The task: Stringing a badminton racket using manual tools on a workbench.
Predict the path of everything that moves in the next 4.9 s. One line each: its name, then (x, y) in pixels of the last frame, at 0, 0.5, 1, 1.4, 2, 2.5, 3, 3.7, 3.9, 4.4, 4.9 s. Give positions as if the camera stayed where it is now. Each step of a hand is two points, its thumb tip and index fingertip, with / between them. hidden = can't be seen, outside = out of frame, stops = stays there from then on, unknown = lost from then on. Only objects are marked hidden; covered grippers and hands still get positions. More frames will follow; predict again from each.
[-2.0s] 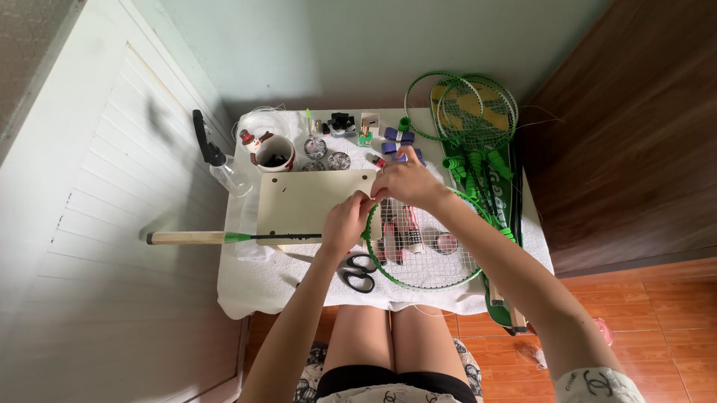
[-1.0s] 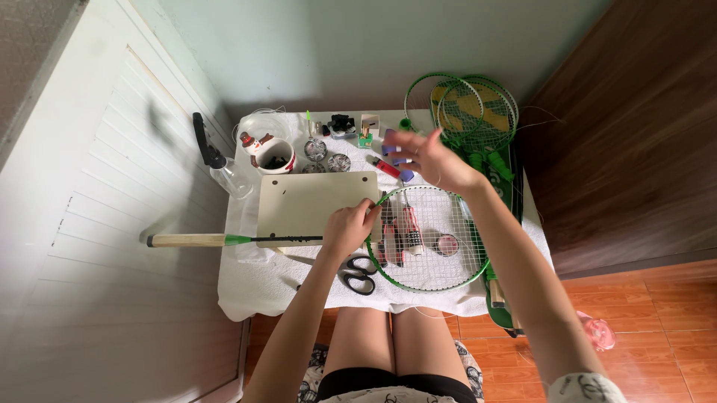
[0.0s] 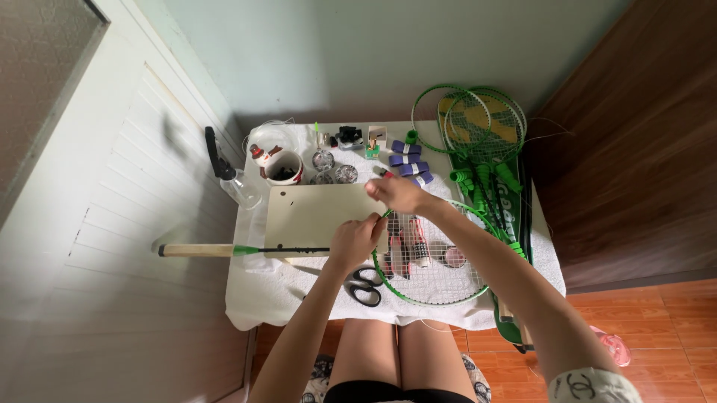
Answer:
thin white racket string: (379, 201) (382, 180) (378, 174) (385, 196) (387, 196) (388, 203) stops
left hand: (383, 220)/(374, 228) (381, 221)/(371, 228) (382, 212)/(377, 210) (361, 242)/(366, 236) (378, 260)/(399, 246) (388, 241)/(401, 222) (375, 231)/(392, 210) stops
right hand: (368, 187)/(376, 198) (383, 158)/(384, 178) (388, 169)/(374, 161) (386, 195)/(386, 194) (384, 192)/(386, 193) (385, 201)/(389, 202) (384, 202)/(388, 200) (383, 204)/(388, 200) (388, 200)/(390, 202) stops

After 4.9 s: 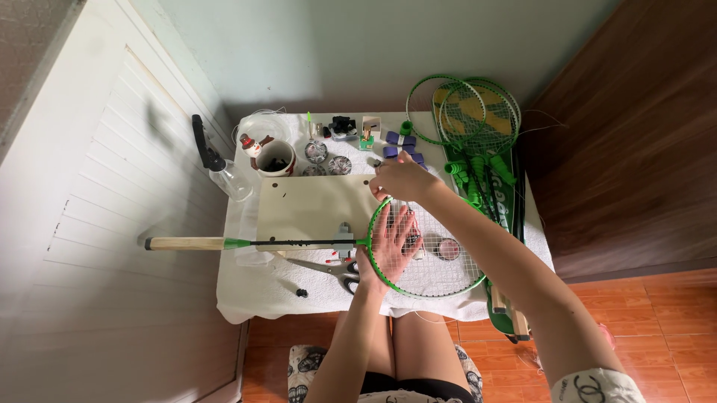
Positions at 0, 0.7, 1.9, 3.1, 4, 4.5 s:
right hand: (384, 195)/(382, 197) (382, 189)/(382, 195) (386, 209)/(386, 202) stops

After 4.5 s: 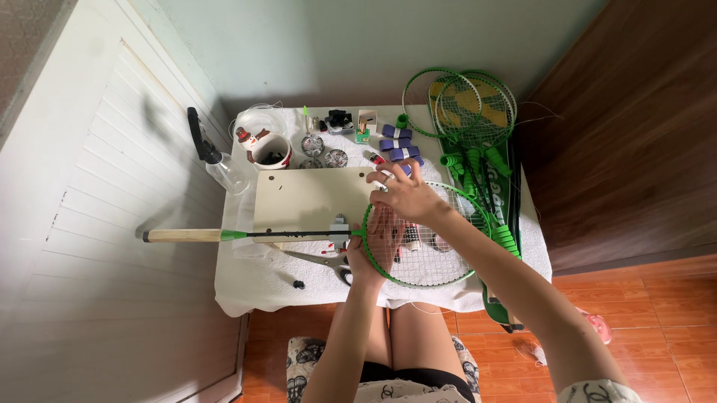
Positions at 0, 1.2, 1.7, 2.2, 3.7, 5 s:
thin white racket string: (375, 203) (379, 208) (377, 206) (372, 210) (370, 213) (374, 217)
right hand: (382, 203)/(377, 200) (382, 210)/(387, 206) (379, 206)/(378, 202) (384, 206)/(374, 204) (374, 212)/(373, 212) (379, 216)/(382, 214)

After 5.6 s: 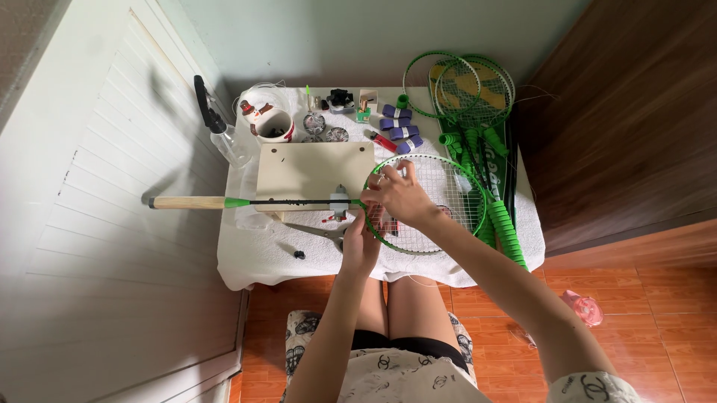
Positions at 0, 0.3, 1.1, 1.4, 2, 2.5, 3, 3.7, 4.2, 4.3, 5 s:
thin white racket string: (369, 204) (367, 205) (373, 207) (373, 207) (369, 212) (372, 214) (371, 217) (374, 221) stops
left hand: (359, 209)/(371, 198) (360, 210)/(370, 204) (359, 209)/(373, 201) (359, 212)/(373, 207) (360, 218)/(370, 214) (361, 218)/(369, 215) (361, 217)/(374, 215) (365, 224)/(371, 224) (363, 223)/(371, 222) (367, 226)/(374, 221) (370, 227)/(376, 224)
right hand: (380, 200)/(367, 198) (371, 204)/(367, 202) (380, 202)/(382, 199) (373, 209)/(381, 204) (379, 209)/(372, 207) (376, 215)/(376, 209) (376, 217)/(381, 207) (378, 222)/(378, 215) (382, 217)/(378, 214) (382, 217)/(378, 214) (383, 223)/(377, 215)

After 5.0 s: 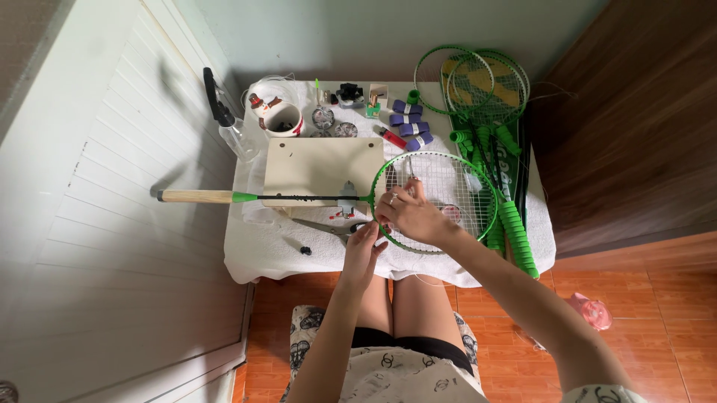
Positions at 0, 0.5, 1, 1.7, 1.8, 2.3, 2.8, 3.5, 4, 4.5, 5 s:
thin white racket string: (380, 223) (382, 221) (378, 234) (378, 238) (378, 237) (378, 251) (400, 237) (390, 209) (391, 209) (391, 208) (384, 220)
left hand: (375, 225)/(381, 222) (376, 225)/(382, 221) (374, 230)/(378, 224) (372, 223)/(379, 224) (371, 222)/(378, 224) (385, 238)/(395, 253) (400, 243)/(410, 249) (372, 222)/(383, 216) (372, 218)/(385, 218) (376, 221)/(386, 219) (377, 224)/(386, 224)
right hand: (389, 222)/(383, 213) (386, 228)/(379, 221) (393, 249)/(379, 233) (390, 244)/(387, 242) (390, 245)/(386, 244) (393, 265)/(385, 258) (406, 245)/(399, 233) (403, 208)/(396, 200) (406, 210)/(398, 199) (407, 208)/(399, 203) (394, 224)/(390, 219)

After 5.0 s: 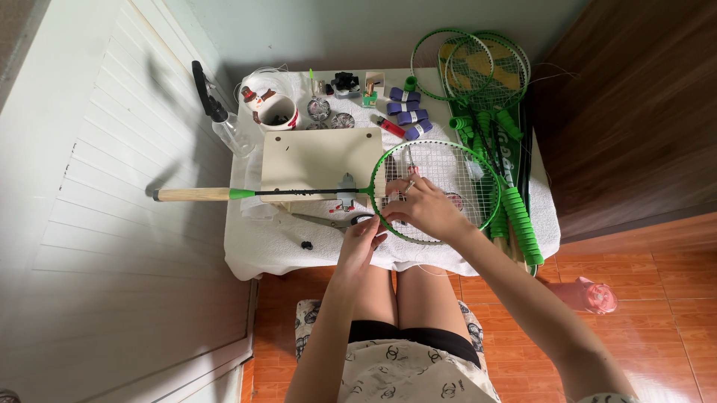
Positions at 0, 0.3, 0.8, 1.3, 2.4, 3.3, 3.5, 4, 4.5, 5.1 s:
thin white racket string: (382, 215) (381, 216) (380, 248) (395, 243) (398, 212) (392, 221) (392, 220) (392, 223) stops
left hand: (376, 219)/(385, 219) (374, 218)/(383, 217) (384, 240)/(391, 247) (401, 252)/(406, 258) (376, 218)/(393, 218) (376, 224)/(388, 223) (374, 224)/(388, 223) (381, 223)/(389, 224) stops
right hand: (392, 219)/(388, 214) (390, 222)/(384, 210) (399, 263)/(389, 254) (405, 246)/(395, 235) (404, 210)/(398, 208) (408, 218)/(400, 220) (408, 218)/(396, 217) (408, 221)/(396, 221) (401, 223)/(402, 217) (403, 224)/(402, 220)

